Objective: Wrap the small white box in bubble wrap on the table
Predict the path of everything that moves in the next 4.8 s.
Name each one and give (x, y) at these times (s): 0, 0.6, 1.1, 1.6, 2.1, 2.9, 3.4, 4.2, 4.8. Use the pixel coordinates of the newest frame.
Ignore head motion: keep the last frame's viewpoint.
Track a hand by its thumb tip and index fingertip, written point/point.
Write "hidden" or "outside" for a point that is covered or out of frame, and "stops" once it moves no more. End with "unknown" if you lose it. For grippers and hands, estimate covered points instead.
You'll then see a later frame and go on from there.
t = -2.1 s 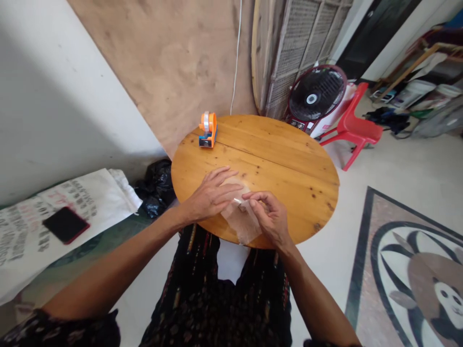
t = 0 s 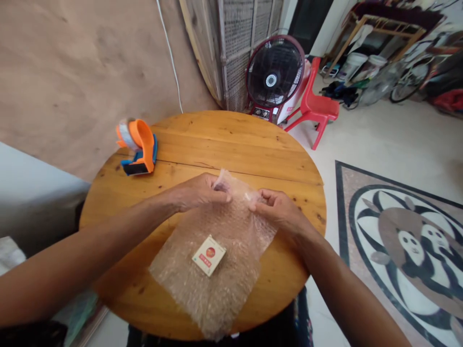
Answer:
clear bubble wrap sheet: (216, 253) (214, 250) (213, 245) stops
left hand: (231, 202)/(234, 200) (231, 197)/(236, 194) (239, 191)/(241, 195) unknown
right hand: (250, 205)/(250, 204) (248, 200)/(250, 201) (247, 184)/(250, 197) (250, 178)/(248, 188) (252, 180)/(247, 185) (239, 196)/(246, 201) (236, 199)/(243, 205) (239, 200)/(242, 204) (240, 192)/(239, 178)

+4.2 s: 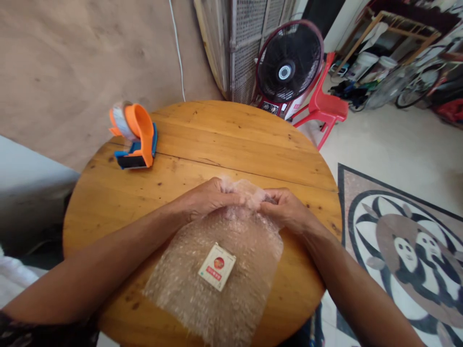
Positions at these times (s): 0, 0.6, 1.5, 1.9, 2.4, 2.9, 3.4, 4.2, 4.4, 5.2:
clear bubble wrap sheet: (220, 260) (219, 258) (222, 255) (225, 259) (226, 254) stops
left hand: (246, 202)/(245, 205) (243, 191)/(242, 202) (248, 196)/(257, 195) (263, 199)/(260, 194) (267, 192)/(252, 200) (266, 190)/(249, 199) (266, 186)/(246, 197) (266, 195)/(261, 199) (266, 195)/(260, 201) (265, 194)/(255, 200)
right hand: (253, 208)/(254, 211) (254, 198)/(254, 182) (272, 179)/(267, 185) (274, 179)/(267, 180) (279, 173)/(271, 177) (280, 173)/(275, 175) (260, 200)/(261, 181) (281, 172)/(279, 177) stops

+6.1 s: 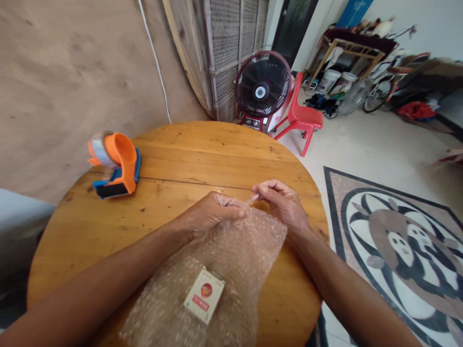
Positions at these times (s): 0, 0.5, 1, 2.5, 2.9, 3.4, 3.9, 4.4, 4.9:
small strip of clear tape: (252, 199) (254, 200) (253, 200) (245, 194) (243, 194) (248, 189) hidden hidden hidden
left hand: (249, 214)/(246, 218) (252, 213)/(251, 216) (249, 211)/(239, 219) (224, 201)/(217, 206) (222, 197)/(222, 186) (243, 230)/(245, 226) (240, 230)/(244, 224) stops
right hand: (260, 187)/(259, 189) (261, 187)/(260, 189) (263, 188)/(262, 191) (247, 186)/(251, 187) (245, 185)/(250, 190) (250, 186)/(253, 189) (247, 187)/(249, 191) (248, 188)/(250, 186) (263, 180)/(262, 182)

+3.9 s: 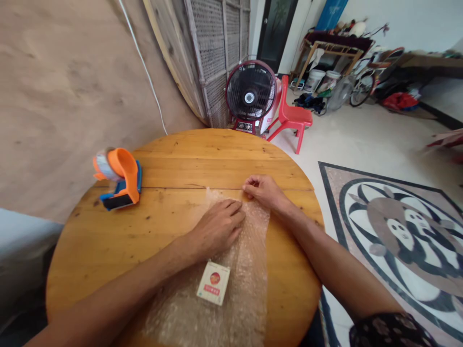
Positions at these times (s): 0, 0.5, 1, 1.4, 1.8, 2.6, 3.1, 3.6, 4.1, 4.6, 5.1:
clear bubble wrap sheet: (218, 268) (219, 268) (218, 271) (218, 271) (215, 276) (215, 263) (209, 273) (213, 256) stops
small white box with red logo: (213, 283) (213, 283) (213, 283) (213, 283) (216, 287) (289, 221) stops
left hand: (240, 227)/(243, 221) (240, 227)/(242, 221) (237, 226)/(241, 221) (233, 224)/(245, 213) (210, 248)/(225, 235) (225, 257)/(239, 242) (232, 256)/(236, 244) (218, 256)/(232, 238) (218, 236)/(223, 218) (220, 240)/(219, 220) (218, 243)/(215, 220)
right hand: (243, 187)/(245, 190) (244, 187)/(246, 185) (256, 178)/(256, 181) (254, 263)/(253, 269) (231, 308)/(224, 271) (289, 238)/(286, 213) (226, 309)/(220, 310) (241, 231)/(236, 221) (238, 210)/(243, 206) (238, 210)/(238, 207) (223, 230)/(223, 206)

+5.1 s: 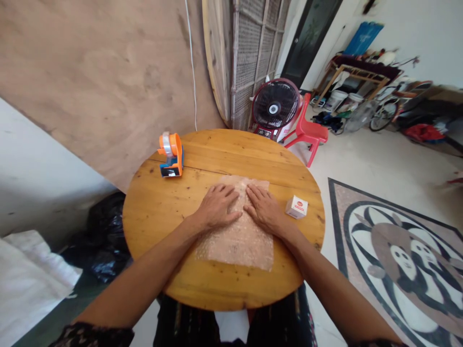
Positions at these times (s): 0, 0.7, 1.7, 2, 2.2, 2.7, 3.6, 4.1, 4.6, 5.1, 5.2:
small white box with red logo: (297, 207) (297, 207) (297, 207) (297, 207) (297, 207) (297, 207) (243, 234) (239, 216) stops
left hand: (240, 214)/(240, 198) (230, 210)/(237, 203) (233, 232)/(240, 210) (235, 234)/(241, 211) (234, 235)/(240, 211) (234, 236)/(241, 211) (231, 232)/(242, 210) (229, 235)/(241, 206) (228, 226)/(245, 206) (227, 224)/(245, 207) (230, 228)/(246, 207)
right hand: (244, 207)/(245, 190) (246, 207)/(248, 188) (251, 206)/(251, 188) (253, 207)/(253, 189) (251, 216)/(252, 195) (265, 226)/(264, 206) (239, 248)/(227, 219) (237, 226)/(233, 195) (236, 229)/(235, 194) (244, 233)/(239, 201) (245, 236)/(240, 204)

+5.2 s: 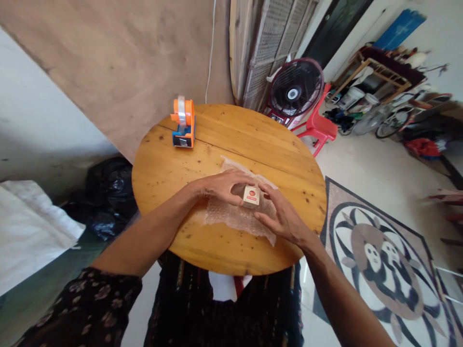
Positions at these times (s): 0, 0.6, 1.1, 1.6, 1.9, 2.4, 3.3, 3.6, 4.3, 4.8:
clear bubble wrap sheet: (242, 200) (241, 202) (240, 201) (242, 190) (248, 188) (252, 188) (253, 188) (254, 186) (250, 186) (247, 187)
left hand: (242, 205)/(259, 188) (243, 201)/(259, 189) (245, 202)/(255, 189) (242, 199)/(257, 188) (247, 182)/(257, 189) (254, 193)/(256, 191) (250, 186)/(244, 188) (253, 185)/(244, 188) (240, 190)/(228, 193) (237, 183)/(231, 183)
right hand: (257, 214)/(258, 183) (254, 205)/(257, 179) (250, 246)/(251, 210) (263, 207)/(261, 209) (263, 192)/(262, 196) (262, 190)/(261, 193) (261, 186)/(256, 185) (257, 193)/(253, 191) (260, 195)/(257, 189) (258, 194)/(255, 187)

